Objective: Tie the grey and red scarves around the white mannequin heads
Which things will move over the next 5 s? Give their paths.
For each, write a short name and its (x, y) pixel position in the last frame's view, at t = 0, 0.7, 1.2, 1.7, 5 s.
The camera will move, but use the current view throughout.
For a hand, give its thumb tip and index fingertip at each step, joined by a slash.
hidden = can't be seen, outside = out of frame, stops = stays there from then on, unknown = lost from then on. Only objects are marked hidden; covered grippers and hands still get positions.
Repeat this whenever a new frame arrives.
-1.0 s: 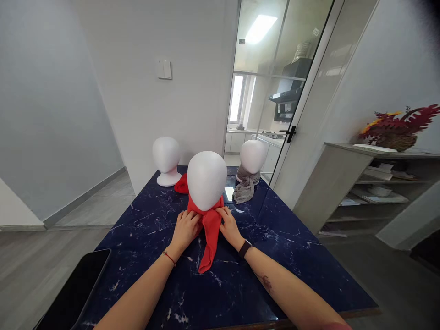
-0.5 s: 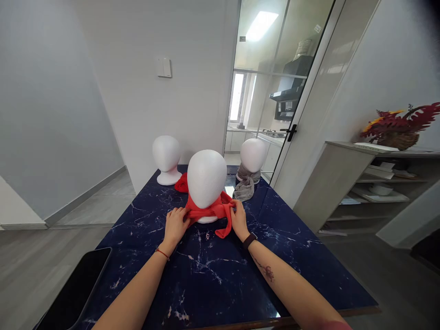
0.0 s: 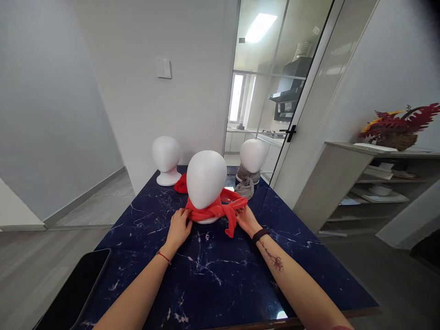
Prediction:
coral red scarf: (217, 211) (211, 223) (203, 221) hidden (192, 200)
left hand: (191, 219)/(194, 212) (190, 220)/(195, 219) (195, 221)/(192, 221) (194, 220)/(192, 212) unknown
right hand: (241, 202)/(238, 202) (250, 204)/(252, 203) (213, 141)/(209, 140) unknown

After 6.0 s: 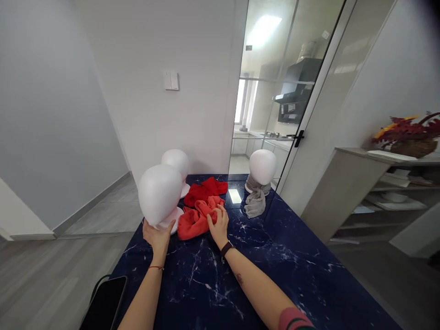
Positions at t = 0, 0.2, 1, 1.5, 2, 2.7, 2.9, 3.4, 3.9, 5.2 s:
white mannequin head: (262, 168) (262, 168) (263, 168) (263, 168) (241, 206) (229, 206) (229, 206) (229, 206) (229, 206) (234, 208)
grey scarf: (255, 199) (255, 199) (253, 201) (256, 199) (240, 247) (233, 259) (232, 258) (231, 247) (239, 263) (231, 256)
left hand: (172, 220)/(147, 220) (173, 228)/(158, 227) (213, 245)/(216, 227) (213, 244)/(216, 229) (212, 234)/(212, 225) (219, 252)/(226, 243) (218, 251)/(221, 244) (210, 235)/(209, 237) (208, 233)/(207, 233) (211, 243)/(211, 221)
right hand: (210, 215)/(212, 210) (212, 212)/(214, 206) (256, 195)/(257, 188) (258, 189)/(259, 188) (245, 243)/(245, 238) (241, 251)/(232, 243) (240, 249)/(234, 248) (252, 230)/(251, 233) (255, 232)/(255, 224) (274, 221)/(267, 224)

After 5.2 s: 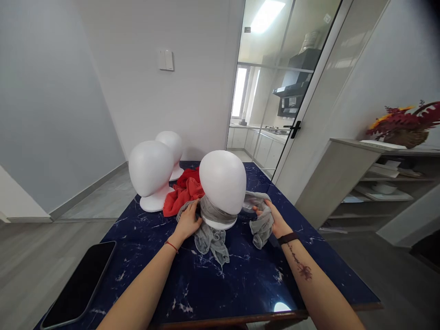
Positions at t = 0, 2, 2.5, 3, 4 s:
grey scarf: (217, 227) (218, 224) (208, 231) (214, 230) (235, 236)
left hand: (199, 218)/(200, 198) (215, 226)/(204, 201) (214, 225)/(202, 200) (210, 217)/(208, 206) (220, 237)/(227, 228)
right hand: (261, 198)/(254, 202) (265, 239)/(266, 222) (241, 159)/(242, 162) (238, 219)/(231, 213) (254, 218)/(261, 206)

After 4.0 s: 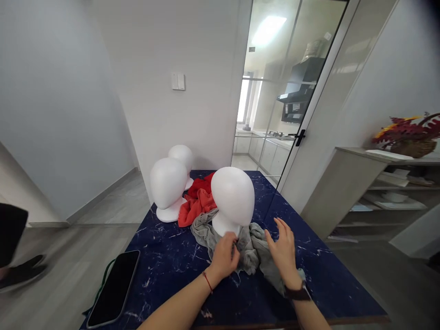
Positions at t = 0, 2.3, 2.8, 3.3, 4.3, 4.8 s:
white mannequin head: (232, 198) hidden (160, 226) stops
grey scarf: (247, 247) (244, 253) (222, 245) (231, 227) (222, 242) (217, 242)
right hand: (264, 231)/(271, 219) (254, 258)/(261, 237) (233, 248)/(227, 242) (241, 209)/(235, 210) (225, 239)/(223, 222) (226, 247)/(222, 229)

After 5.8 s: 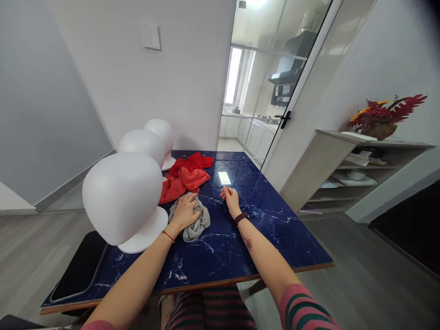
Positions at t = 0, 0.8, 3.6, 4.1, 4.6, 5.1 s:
white mannequin head: (124, 200) (124, 200) (124, 200) (126, 200) (131, 201) (209, 173)
grey scarf: (194, 221) (196, 218) (193, 218) (187, 218) (203, 208) (253, 192)
left hand: (198, 211)/(200, 206) (191, 201)/(195, 197) (199, 215)/(202, 220) (136, 246)/(106, 234) (151, 231)/(135, 219) (214, 202)/(197, 186)
right hand: (224, 186)/(221, 191) (219, 194)/(217, 200) unknown

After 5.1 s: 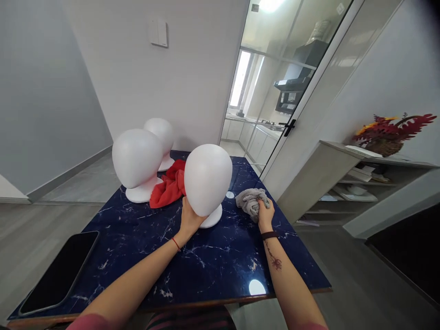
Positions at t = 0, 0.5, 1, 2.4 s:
grey scarf: (252, 203) (246, 204) (242, 204) (238, 259)
left hand: (210, 211)/(194, 192) (210, 215)/(194, 197) (207, 211)/(191, 193) (231, 269)/(229, 250)
right hand: (260, 199)/(262, 197) (251, 200)/(253, 197) (249, 198)/(248, 196) (220, 324)/(195, 317)

